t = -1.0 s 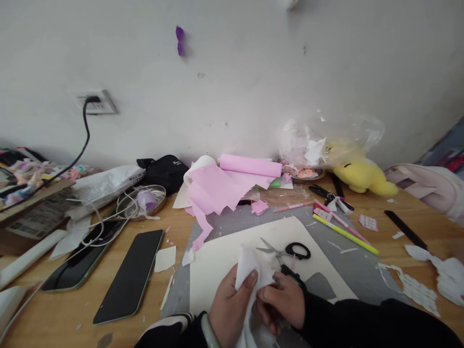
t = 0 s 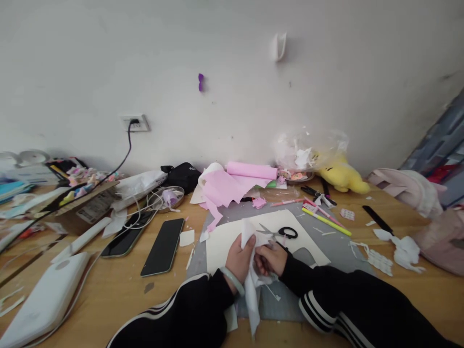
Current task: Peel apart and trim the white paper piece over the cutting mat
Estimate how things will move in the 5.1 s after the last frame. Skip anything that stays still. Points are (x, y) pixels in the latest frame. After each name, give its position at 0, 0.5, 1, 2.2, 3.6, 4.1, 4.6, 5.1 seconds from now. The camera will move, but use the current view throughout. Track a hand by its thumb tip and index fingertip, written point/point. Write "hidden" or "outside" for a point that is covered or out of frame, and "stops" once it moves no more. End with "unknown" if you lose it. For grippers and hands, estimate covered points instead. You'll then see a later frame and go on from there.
white paper piece: (252, 271) (248, 262) (244, 255) (248, 256) (250, 257) stops
left hand: (256, 237)/(258, 241) (251, 235)/(255, 238) (245, 229)/(254, 239) (251, 235)/(251, 243) (254, 235)/(255, 246) (254, 238)/(257, 250) (254, 236)/(258, 251) (255, 237)/(258, 241)
right hand: (255, 251)/(260, 263) (250, 250)/(253, 259) (256, 240)/(257, 247) (257, 240)/(259, 251) (252, 250)/(256, 257) (250, 253)/(254, 259) (251, 251)/(253, 255) (253, 254)/(255, 256)

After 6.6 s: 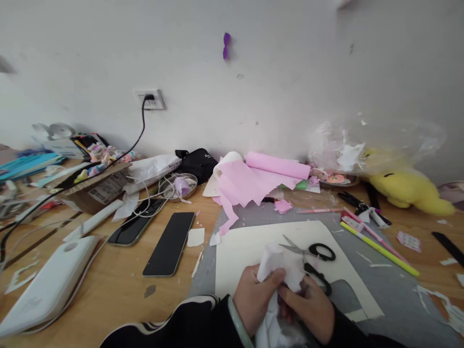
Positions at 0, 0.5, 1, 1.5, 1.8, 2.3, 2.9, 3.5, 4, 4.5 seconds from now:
white paper piece: (276, 295) (272, 287) (279, 286) (274, 285) (274, 299) (272, 302) stops
left hand: (283, 268)/(292, 297) (274, 260)/(282, 270) (286, 273)/(284, 263) (280, 264)/(279, 267) (285, 271)/(283, 276) (282, 267)/(282, 278) (282, 265)/(280, 273) (276, 263)/(279, 258) (282, 266)/(281, 272) (281, 266)/(282, 278)
right hand: (276, 283)/(283, 294) (279, 280)/(284, 282) (274, 289)/(284, 291) (276, 288)/(285, 290) (274, 289)/(280, 296) (273, 287)/(283, 294) (275, 285)/(286, 292) (286, 277)/(293, 283) (281, 289)/(282, 301) (275, 284)/(278, 297)

